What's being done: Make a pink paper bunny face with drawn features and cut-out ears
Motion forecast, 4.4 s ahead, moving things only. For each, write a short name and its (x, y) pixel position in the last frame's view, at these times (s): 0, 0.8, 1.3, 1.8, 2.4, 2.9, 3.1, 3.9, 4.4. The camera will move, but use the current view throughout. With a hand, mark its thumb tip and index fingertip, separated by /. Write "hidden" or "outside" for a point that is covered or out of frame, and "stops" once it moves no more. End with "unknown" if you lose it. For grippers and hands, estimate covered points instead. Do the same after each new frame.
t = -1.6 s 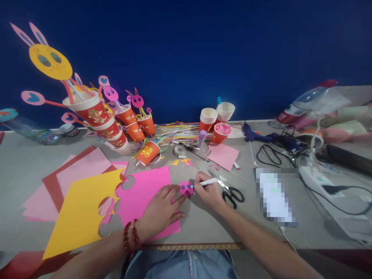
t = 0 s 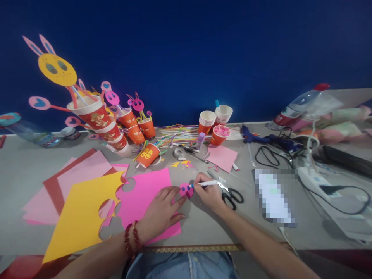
white marker with blue band: (206, 184) (211, 182) (254, 173) (240, 179) (222, 180) (227, 187) (207, 168) (187, 158) (187, 158)
left hand: (184, 216)/(187, 196) (184, 215)/(188, 196) (177, 189)/(180, 185) (184, 158)/(185, 161) (199, 177)/(199, 177) (206, 184)/(204, 187) (192, 169)/(193, 170) (177, 167)/(178, 160) (168, 179)/(168, 171)
right hand: (196, 185)/(197, 188) (199, 178)/(203, 180) (242, 168)/(244, 171) (234, 173)/(231, 176) (214, 176)/(213, 181) (218, 180)/(217, 188) (234, 183)/(228, 180) (294, 220)/(296, 212) (296, 225)/(290, 212)

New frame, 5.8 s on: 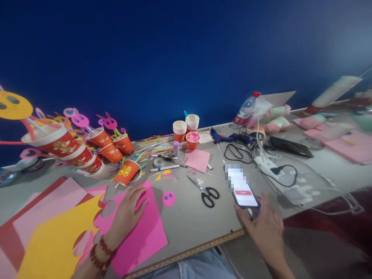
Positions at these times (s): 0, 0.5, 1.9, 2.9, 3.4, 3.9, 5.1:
left hand: (146, 198)/(147, 191) (146, 199)/(147, 191) outside/(178, 258) unknown
right hand: (240, 205)/(262, 192) (239, 208)/(263, 194) (148, 257)/(139, 231) (137, 265)/(129, 242) (167, 198)/(171, 205) (176, 197)/(173, 193) (193, 184)/(191, 188)

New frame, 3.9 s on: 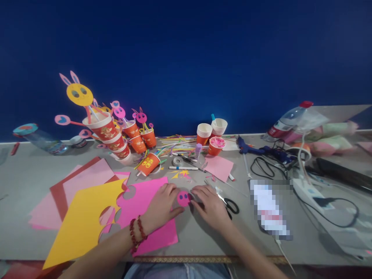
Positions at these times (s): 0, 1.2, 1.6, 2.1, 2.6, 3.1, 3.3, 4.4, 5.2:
black gel pen: (194, 164) (194, 164) (194, 164) (207, 178) (204, 191) (212, 192) (231, 185) (198, 192) (198, 192)
black pen cap: hidden hidden hidden hidden (184, 197) (173, 212) (165, 212) (178, 220) (177, 219)
left hand: (184, 208)/(182, 194) (183, 205)/(185, 194) (183, 205)/(184, 192) (174, 187)/(174, 171) (184, 200)/(180, 204) (167, 213)/(159, 231) (169, 214)/(160, 218) (179, 218)/(184, 210) (180, 217)/(183, 209)
right hand: (193, 199)/(190, 194) (211, 190)/(209, 194) (202, 170)/(201, 170) (203, 176)/(200, 177) (185, 186)/(188, 199) (222, 178)/(217, 195) (225, 172)/(228, 181) (189, 192)/(190, 196) (188, 192)/(190, 196)

